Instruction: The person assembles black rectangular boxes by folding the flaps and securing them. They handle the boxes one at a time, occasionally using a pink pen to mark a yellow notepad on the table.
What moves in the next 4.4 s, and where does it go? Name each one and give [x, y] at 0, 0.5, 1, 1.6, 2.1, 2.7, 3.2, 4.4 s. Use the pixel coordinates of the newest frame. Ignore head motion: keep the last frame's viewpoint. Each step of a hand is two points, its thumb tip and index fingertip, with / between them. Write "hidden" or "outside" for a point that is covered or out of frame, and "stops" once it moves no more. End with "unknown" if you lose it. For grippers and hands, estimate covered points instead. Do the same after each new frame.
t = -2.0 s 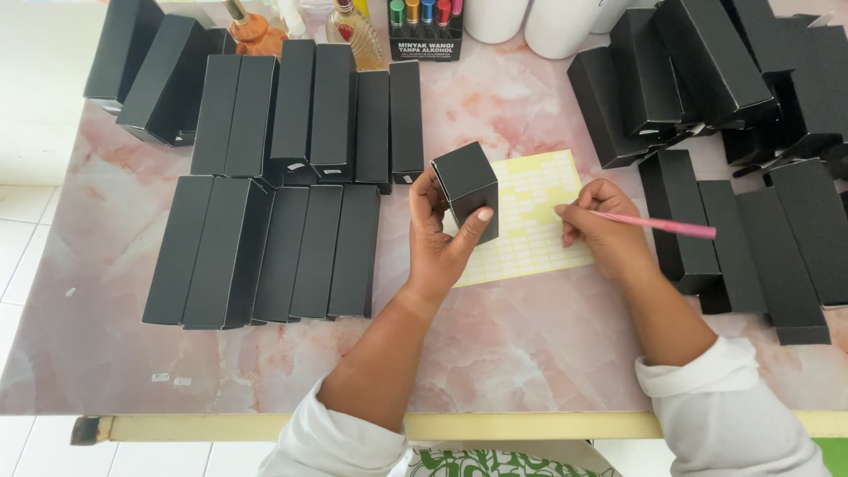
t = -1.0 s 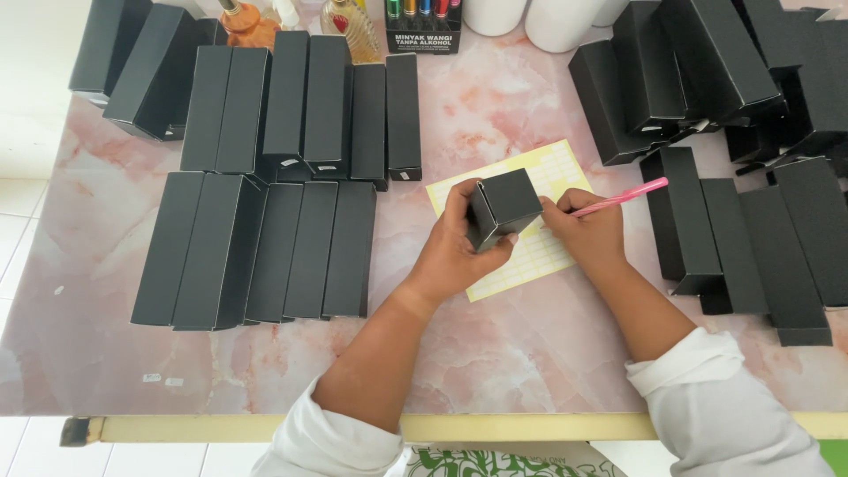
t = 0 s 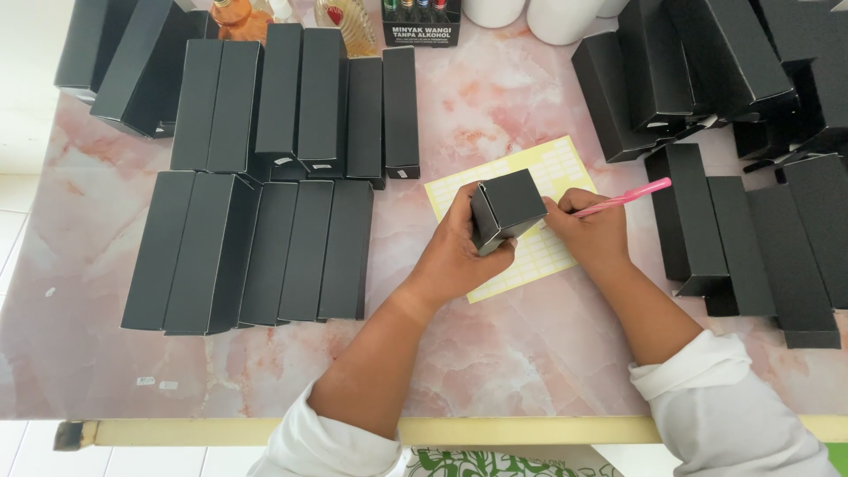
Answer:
black rectangular box: [506, 209] [506, 211] [507, 210] [508, 210] [509, 211] [509, 211] [510, 211] [527, 202]
pink pen: [610, 204] [618, 203] [610, 200] [611, 198] [613, 198] [614, 199] [622, 199] [576, 170]
right hand: [543, 204]/[560, 226] [552, 200]/[565, 222] [546, 202]/[559, 223] [548, 204]/[560, 222] [550, 204]/[565, 223] [551, 199]/[565, 219] [558, 199]/[572, 218] [583, 200]/[594, 195]

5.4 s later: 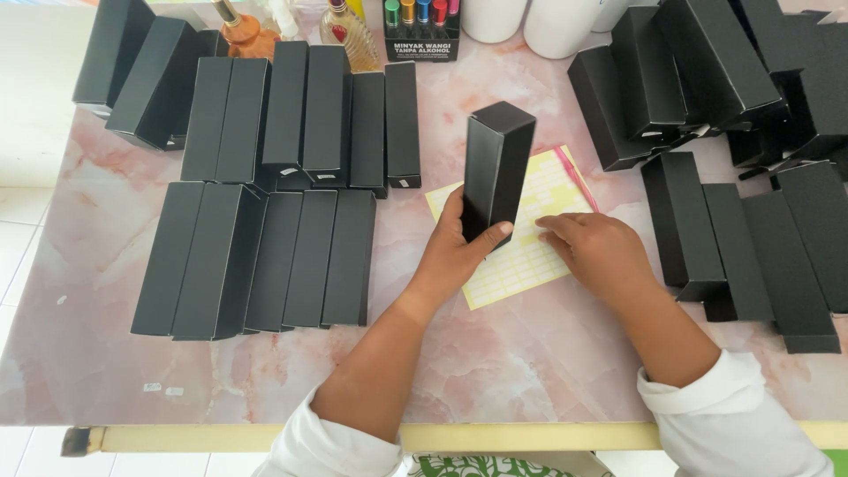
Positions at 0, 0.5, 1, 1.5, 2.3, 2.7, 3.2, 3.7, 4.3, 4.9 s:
black rectangular box: [497, 175] [494, 175] [486, 172] [481, 182] [493, 192] [497, 194] [500, 196] [480, 181] [476, 184] [489, 192]
left hand: [513, 224]/[485, 185] [516, 222]/[484, 185] [508, 218]/[479, 186] [506, 219]/[476, 194] [517, 233]/[486, 203] [518, 237]/[489, 207] [519, 240]/[492, 209] [510, 222]/[479, 197] [509, 218]/[480, 201] [514, 224]/[500, 213]
right hand: [551, 238]/[544, 224] [550, 239]/[543, 228] [553, 239]/[547, 232] [547, 239]/[547, 232] [550, 235]/[550, 225] [542, 245]/[544, 233] [539, 245]/[547, 230] [554, 216]/[553, 206] [516, 259]/[518, 238] [518, 259]/[520, 232]

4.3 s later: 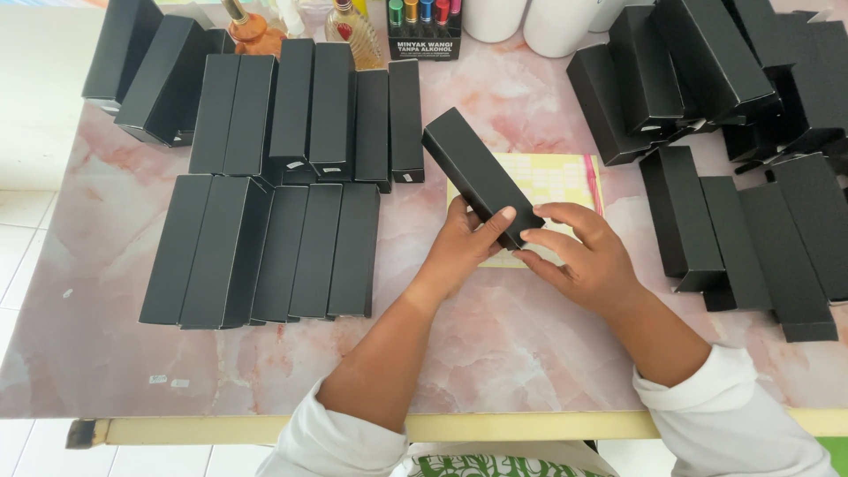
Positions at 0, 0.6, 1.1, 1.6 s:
left hand: [515, 209]/[484, 195] [519, 215]/[504, 207] [520, 216]/[495, 196] [513, 206]/[480, 197]
right hand: [520, 252]/[523, 230] [522, 251]/[525, 225] [528, 258]/[538, 205] [542, 237]/[543, 227]

